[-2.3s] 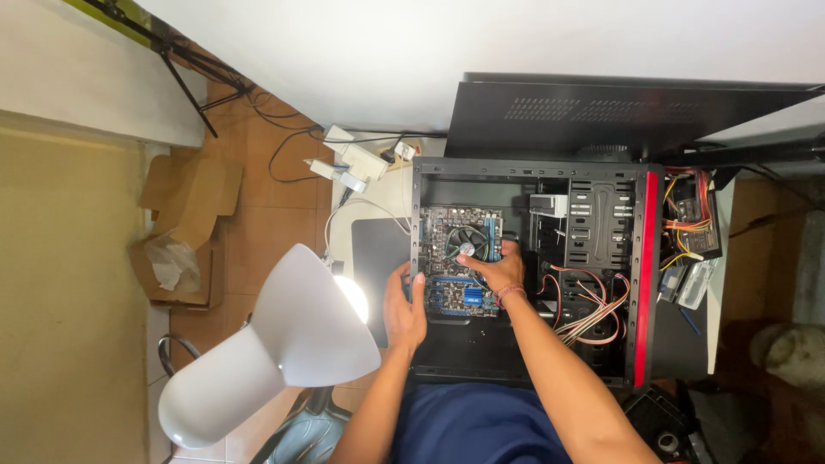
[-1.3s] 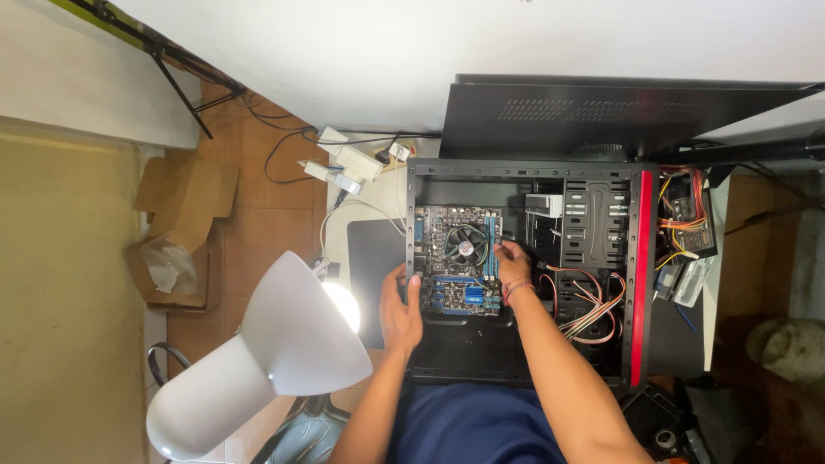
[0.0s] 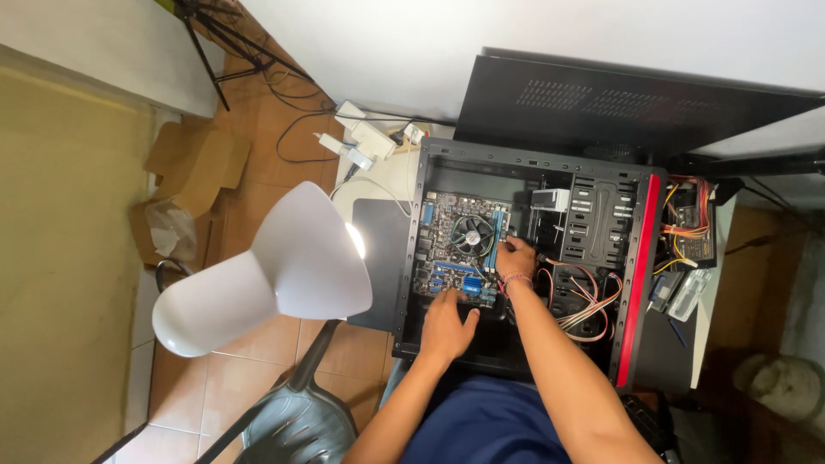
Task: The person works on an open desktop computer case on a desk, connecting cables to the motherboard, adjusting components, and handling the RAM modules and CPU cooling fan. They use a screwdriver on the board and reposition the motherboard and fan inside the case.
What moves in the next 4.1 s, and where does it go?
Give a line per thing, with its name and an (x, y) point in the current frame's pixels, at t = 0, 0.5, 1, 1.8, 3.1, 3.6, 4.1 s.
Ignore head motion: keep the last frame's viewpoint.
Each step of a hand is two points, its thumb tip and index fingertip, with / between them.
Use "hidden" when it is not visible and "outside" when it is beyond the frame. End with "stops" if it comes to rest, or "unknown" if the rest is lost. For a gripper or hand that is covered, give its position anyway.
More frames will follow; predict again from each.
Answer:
motherboard with CPU cooling fan: (462, 250) (462, 252) (463, 254) (465, 254) (488, 254) (486, 258) (530, 265)
left hand: (474, 307)/(461, 296) (443, 287)/(443, 306) (441, 283)/(448, 300) (441, 287)/(451, 300) (457, 293)/(464, 302) (454, 300)/(458, 306) (469, 297)/(462, 292)
right hand: (500, 241)/(507, 237) (486, 236)/(500, 218) (463, 231)/(492, 198) (465, 226)/(489, 201) (489, 222)/(523, 194) (494, 223)/(532, 197) (561, 232)/(606, 217)

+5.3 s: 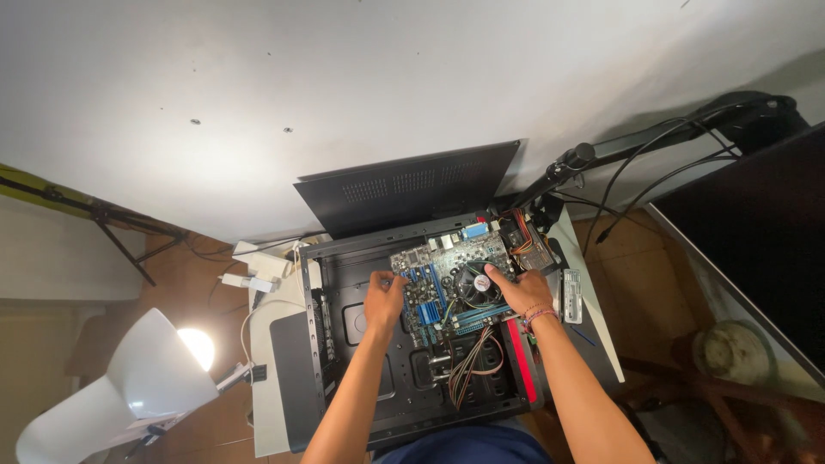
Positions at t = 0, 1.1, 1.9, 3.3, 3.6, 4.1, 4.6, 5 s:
motherboard with CPU cooling fan: (455, 281) (453, 282) (453, 285) (458, 290) (458, 298) (457, 302) (469, 325) (467, 349)
left hand: (404, 279)/(391, 277) (405, 280)/(394, 271) (400, 288)/(391, 281) (404, 312)/(387, 301) (405, 307)/(392, 297) (405, 307)/(394, 301) (410, 331)/(402, 318) (404, 349)/(404, 335)
right hand: (487, 271)/(523, 282) (481, 273)/(520, 274) (482, 322)/(498, 313) (506, 290)/(515, 274) (502, 288)/(506, 275) (510, 288)/(508, 276) (524, 316)/(526, 304) (527, 343)/(531, 330)

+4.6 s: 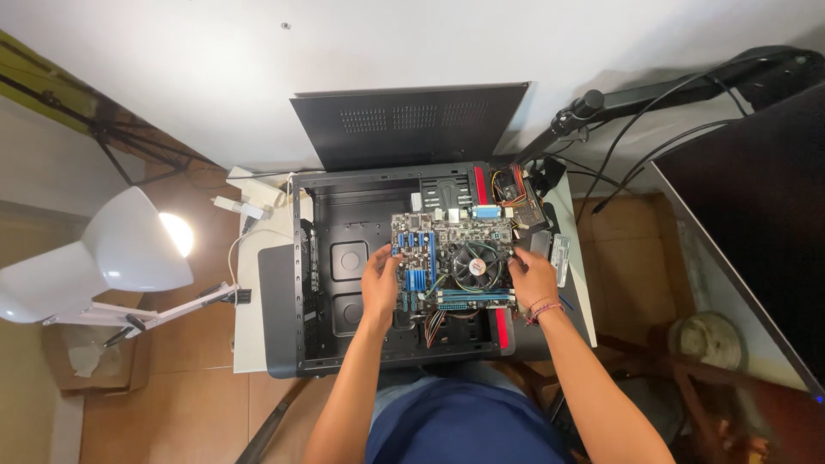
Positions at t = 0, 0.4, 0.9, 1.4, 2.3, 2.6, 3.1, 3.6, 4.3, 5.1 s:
motherboard with CPU cooling fan: (454, 262) (450, 284) (452, 278) (462, 264) (461, 266) (462, 261) (464, 264) stops
left hand: (395, 258)/(390, 248) (387, 276)/(390, 266) (393, 276)/(395, 265) (403, 271)/(400, 260) (408, 267)/(402, 256) (397, 264)/(388, 252) (473, 297)/(462, 245) (481, 300)/(459, 235) (500, 302)/(475, 247) (497, 301)/(474, 247)
right hand: (510, 260)/(514, 250) (510, 286)/(515, 276) (514, 272)/(517, 263) (517, 258)/(520, 249) (518, 262)/(524, 245) (532, 261)/(535, 249) (492, 298)/(506, 239) (512, 279)/(503, 239) (508, 254)/(501, 246) (507, 251)/(499, 244)

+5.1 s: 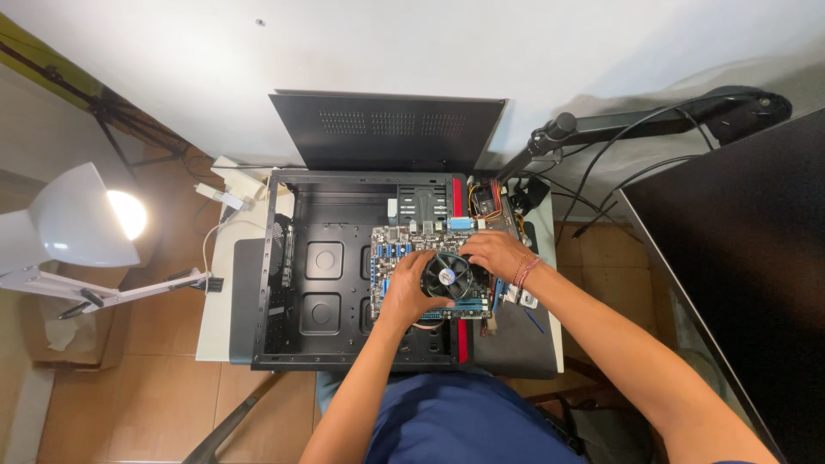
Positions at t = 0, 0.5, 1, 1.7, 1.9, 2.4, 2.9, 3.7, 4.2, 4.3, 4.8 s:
right hand: (470, 260)/(463, 251) (474, 261)/(463, 251) (473, 258)/(466, 252) (463, 301)/(472, 293) stops

